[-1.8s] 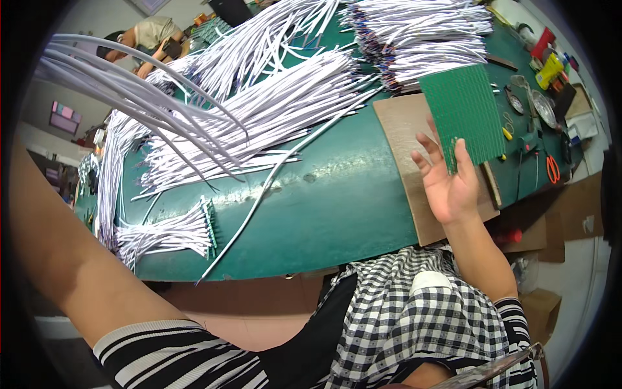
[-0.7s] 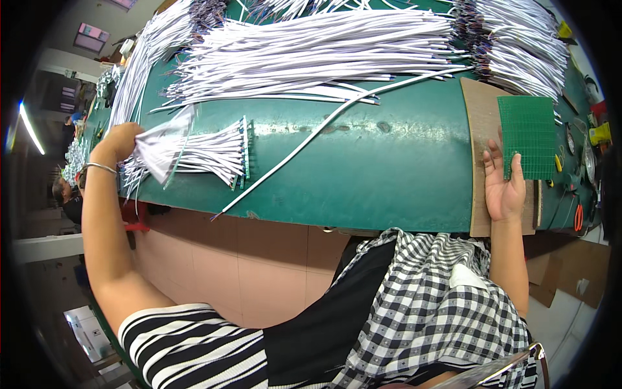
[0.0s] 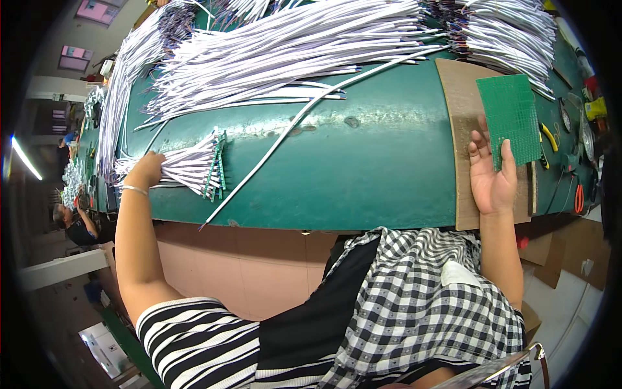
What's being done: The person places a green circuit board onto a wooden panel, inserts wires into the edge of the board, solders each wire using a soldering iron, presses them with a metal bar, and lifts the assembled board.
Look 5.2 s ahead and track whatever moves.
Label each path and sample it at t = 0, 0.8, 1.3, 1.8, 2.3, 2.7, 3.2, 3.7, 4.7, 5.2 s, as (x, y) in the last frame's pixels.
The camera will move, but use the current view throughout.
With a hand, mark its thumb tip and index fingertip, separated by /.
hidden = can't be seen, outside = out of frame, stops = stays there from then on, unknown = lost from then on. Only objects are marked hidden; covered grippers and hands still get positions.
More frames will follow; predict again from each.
green circuit board: (509, 120) (480, 141) (481, 180) (473, 183) (475, 178) stops
brass-colored metal bar: (533, 187) (533, 187) (522, 143) (484, 149) (484, 161) stops
green soldering gun: (570, 160) (570, 160) (570, 160) (570, 160) (570, 160) (571, 169) (594, 217) (538, 247) (522, 233) (514, 234)
white cable: (292, 126) (292, 126) (292, 126) (292, 126) (347, 91) (386, 69) (278, 125) (290, 141) (297, 147) (301, 144)
left hand: (155, 169)/(163, 162) (457, 156)/(465, 105) (456, 216)/(468, 154) (462, 215)/(476, 155) (428, 51)/(421, 42) (435, 60)/(435, 54) (429, 155)/(447, 143) (431, 164)/(444, 155) (423, 160)/(433, 154) (427, 158)/(434, 155)
right hand: (508, 139)/(494, 119) (513, 189)/(514, 175) (520, 160)/(529, 145) (482, 172)/(492, 155) (571, 179)/(568, 178) (573, 159)/(568, 162) (580, 219)/(581, 213) (510, 264)/(521, 244) (498, 244)/(495, 239) (490, 248)/(489, 236)

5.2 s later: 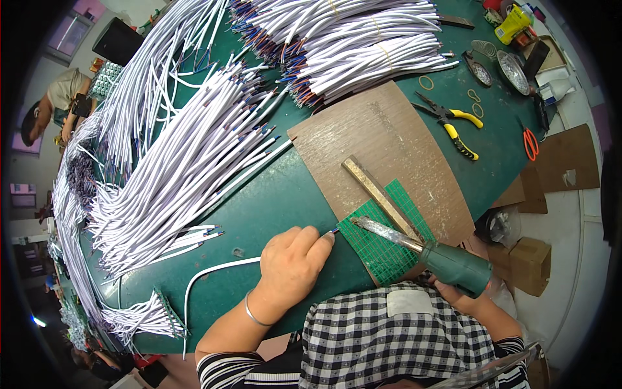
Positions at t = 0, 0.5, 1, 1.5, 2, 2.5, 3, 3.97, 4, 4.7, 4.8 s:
green soldering gun: (452, 266) (448, 268) (436, 271) (435, 271) (448, 273) (461, 260) (461, 267) (440, 274) (440, 274) (439, 273) (455, 268)
white cable: (222, 265) (223, 265) (224, 266) (225, 265) (224, 266) (217, 267) (238, 259) (227, 262) stops
white cable: hidden hidden hidden hidden hidden hidden (201, 233) (230, 244) stops
left hand: (323, 245)/(326, 242) (328, 246)/(330, 241) (329, 247)/(331, 239) (329, 245)/(331, 240) (328, 245)/(328, 241) (325, 249)/(330, 236) (202, 231)/(200, 227) (318, 245)/(330, 232) stops
right hand: (432, 285)/(429, 272) (432, 292)/(430, 265) (424, 295)/(424, 268) (422, 292)/(420, 275) (428, 294)/(423, 273) (440, 277)/(436, 269) (436, 283)/(434, 271) (426, 289)/(423, 271) (426, 289)/(422, 271) (422, 291)/(423, 270) (429, 287)/(429, 268)

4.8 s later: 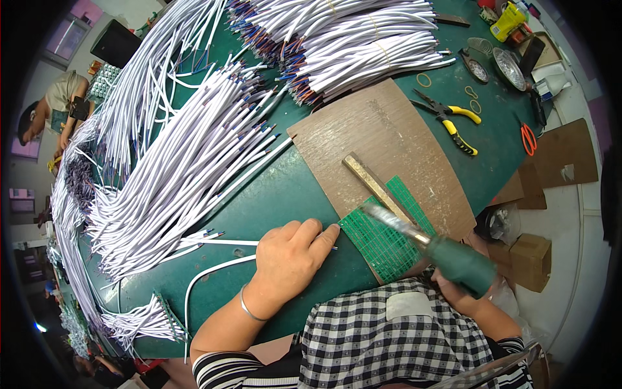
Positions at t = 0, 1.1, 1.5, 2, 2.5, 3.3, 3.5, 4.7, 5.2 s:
green soldering gun: (458, 263) (450, 276) (451, 274) (447, 271) (446, 271) (448, 269) (447, 269) (439, 276) (435, 277)
white cable: (231, 242) (231, 269) (231, 269) (231, 267) (231, 264) (232, 265) (232, 265) (234, 261) (237, 259)
left hand: (322, 246)/(334, 229) (328, 251)/(331, 245) (327, 248)/(328, 243) (333, 246)/(332, 242) (332, 246)/(330, 242) (331, 248)/(336, 235) (331, 249)/(336, 235) (338, 244)/(334, 241) (339, 243)/(335, 241)
right hand: (432, 283)/(432, 265) (425, 287)/(423, 280) (425, 289)/(424, 283) (425, 289)/(424, 282) (423, 288)/(422, 281) (424, 289)/(423, 275) (423, 289)/(423, 276) (422, 291)/(420, 268) (418, 287)/(412, 271)

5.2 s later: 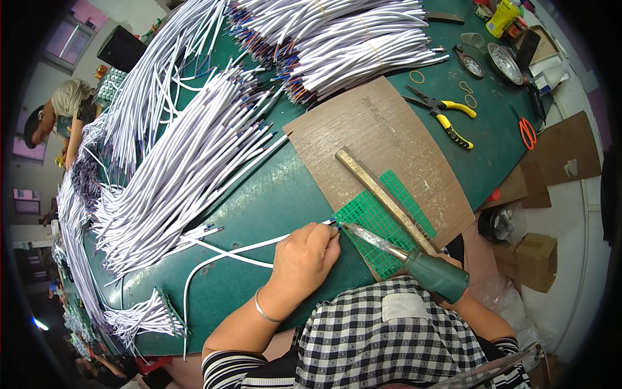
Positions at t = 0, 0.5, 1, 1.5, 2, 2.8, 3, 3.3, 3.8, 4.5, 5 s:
green soldering gun: (433, 273) (432, 277) (486, 227) (489, 227) (499, 220) (498, 227) (497, 224) (498, 226) (501, 221) (507, 219) (494, 232)
white cable: (237, 256) (238, 256) (244, 251) (234, 256) (248, 261) (268, 331) stops
white cable: hidden hidden hidden hidden hidden hidden hidden hidden (200, 243) (223, 161) (223, 217)
white cable: hidden hidden hidden hidden hidden hidden hidden hidden hidden (218, 163) (213, 214)
white cable: hidden hidden hidden hidden hidden hidden hidden hidden hidden (220, 160) (214, 210)
white cable: hidden hidden hidden hidden hidden hidden hidden hidden hidden (221, 156) (214, 206)
left hand: (335, 238)/(331, 235) (335, 237)/(330, 235) (339, 237)/(336, 227) (200, 240)/(197, 233) (310, 275)/(325, 263) (164, 308)/(160, 281) (189, 265)/(187, 239) (187, 248)/(189, 236) (190, 248)/(192, 241) (217, 167)/(209, 160) (285, 208)/(298, 188)
right hand: (416, 283)/(410, 267) (411, 284)/(411, 269) (458, 260)/(457, 225) (462, 248)/(458, 218) (481, 241)/(472, 214) (480, 240)/(475, 213) (477, 243)/(470, 214) (481, 241)/(478, 213) (480, 239)/(480, 212) (487, 235)/(487, 213) (470, 252)/(475, 225)

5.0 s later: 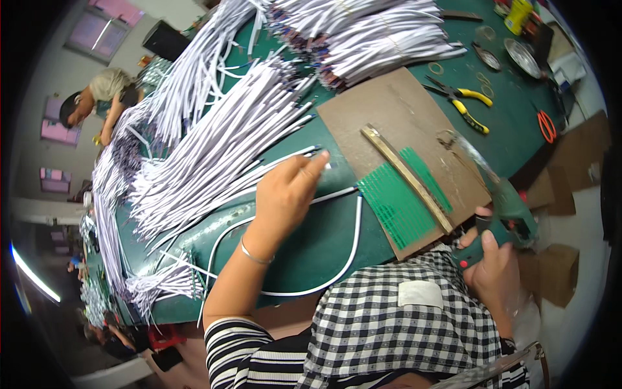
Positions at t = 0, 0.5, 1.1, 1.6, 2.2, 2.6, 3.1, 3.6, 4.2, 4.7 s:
green soldering gun: (509, 216) (493, 235) (481, 251) (468, 263) (456, 260) (452, 267) (461, 269) (453, 263) (450, 266) (473, 258)
white cable: (256, 184) (253, 231) (264, 219) stops
left hand: (312, 178)/(324, 159) (340, 245)/(353, 233) (351, 228)/(360, 212) (354, 223)/(353, 216) (356, 223)/(357, 215) (357, 222)/(357, 214) (355, 222)/(354, 215) (354, 219)/(357, 210) stops
right hand: (485, 235)/(491, 209) (464, 257)/(465, 228) (454, 267)/(449, 252) (442, 273)/(442, 257) (435, 272)/(434, 254) (430, 275)/(432, 259) (438, 270)/(438, 251) (431, 263)/(433, 246) (427, 274)/(430, 254) (448, 265)/(449, 243)

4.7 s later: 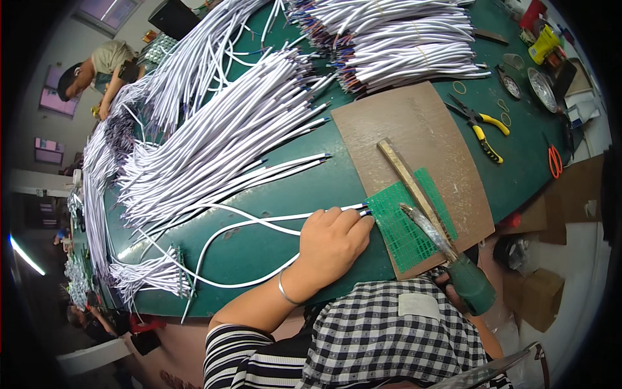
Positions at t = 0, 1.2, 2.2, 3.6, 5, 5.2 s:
green soldering gun: (468, 281) (458, 292) (450, 288) (448, 292) (466, 285) (467, 291)
white cable: (262, 222) (283, 225) stops
white cable: (248, 185) (256, 221) (260, 222) stops
white cable: (249, 181) (249, 181) (249, 181) (249, 181) (271, 231) (295, 241)
left hand: (363, 232)/(366, 222) (359, 245)/(368, 235) (363, 239)/(364, 233) (364, 239)/(366, 232) (343, 246)/(352, 243) (368, 263)/(383, 254)
right hand: (443, 286)/(447, 264) (432, 295)/(438, 276) (431, 292)/(434, 273) (425, 296)/(430, 280) (439, 287)/(439, 281) (438, 288)/(440, 281)

